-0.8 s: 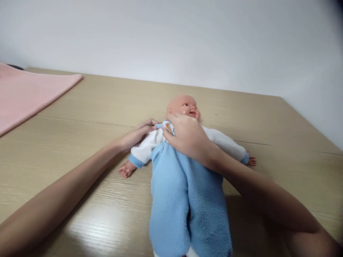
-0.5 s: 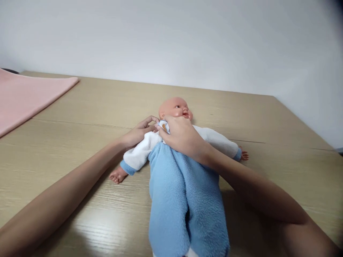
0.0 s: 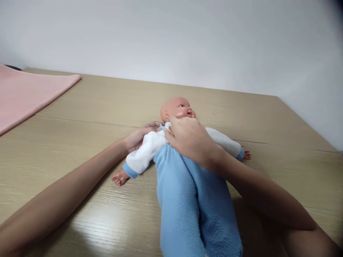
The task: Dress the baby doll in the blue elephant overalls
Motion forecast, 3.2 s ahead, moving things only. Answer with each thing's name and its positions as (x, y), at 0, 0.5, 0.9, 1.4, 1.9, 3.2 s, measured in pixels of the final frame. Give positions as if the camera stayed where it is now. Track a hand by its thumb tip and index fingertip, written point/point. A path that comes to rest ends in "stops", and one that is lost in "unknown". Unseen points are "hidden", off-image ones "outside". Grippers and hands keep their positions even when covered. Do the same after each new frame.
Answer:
baby doll: (188, 155) (187, 156) (186, 157) (184, 155) (186, 155) (190, 163)
blue elephant overalls: (194, 186) (193, 186) (191, 188) (191, 187) (192, 188) (196, 197)
left hand: (163, 131)/(163, 127) (161, 131)/(162, 128) (157, 146)/(151, 136) (155, 146)/(150, 139) (182, 144)/(172, 140) (237, 160)/(236, 159)
right hand: (169, 127)/(171, 127) (164, 132)/(168, 133) (165, 130)/(167, 129) (169, 137)/(181, 141) (214, 156)/(211, 156) (212, 149)/(219, 142)

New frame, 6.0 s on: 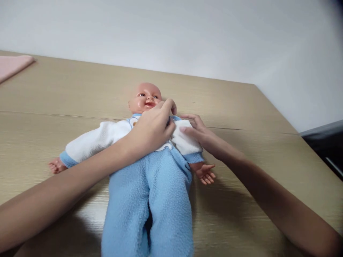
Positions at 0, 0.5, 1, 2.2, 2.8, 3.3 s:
baby doll: (150, 153) (149, 152) (148, 153) (150, 150) (149, 150) (148, 146)
blue elephant overalls: (150, 186) (146, 185) (146, 186) (151, 182) (151, 182) (154, 177)
left hand: (168, 120)/(175, 114) (162, 121)/(165, 120) (167, 122)/(166, 121) (186, 134)/(180, 132) (185, 138)/(176, 141) (174, 116)/(170, 113)
right hand: (179, 128)/(181, 117) (202, 146)/(201, 145) (184, 144)/(184, 134) (180, 146)/(183, 151) (181, 144)/(178, 148) (185, 144)/(187, 140)

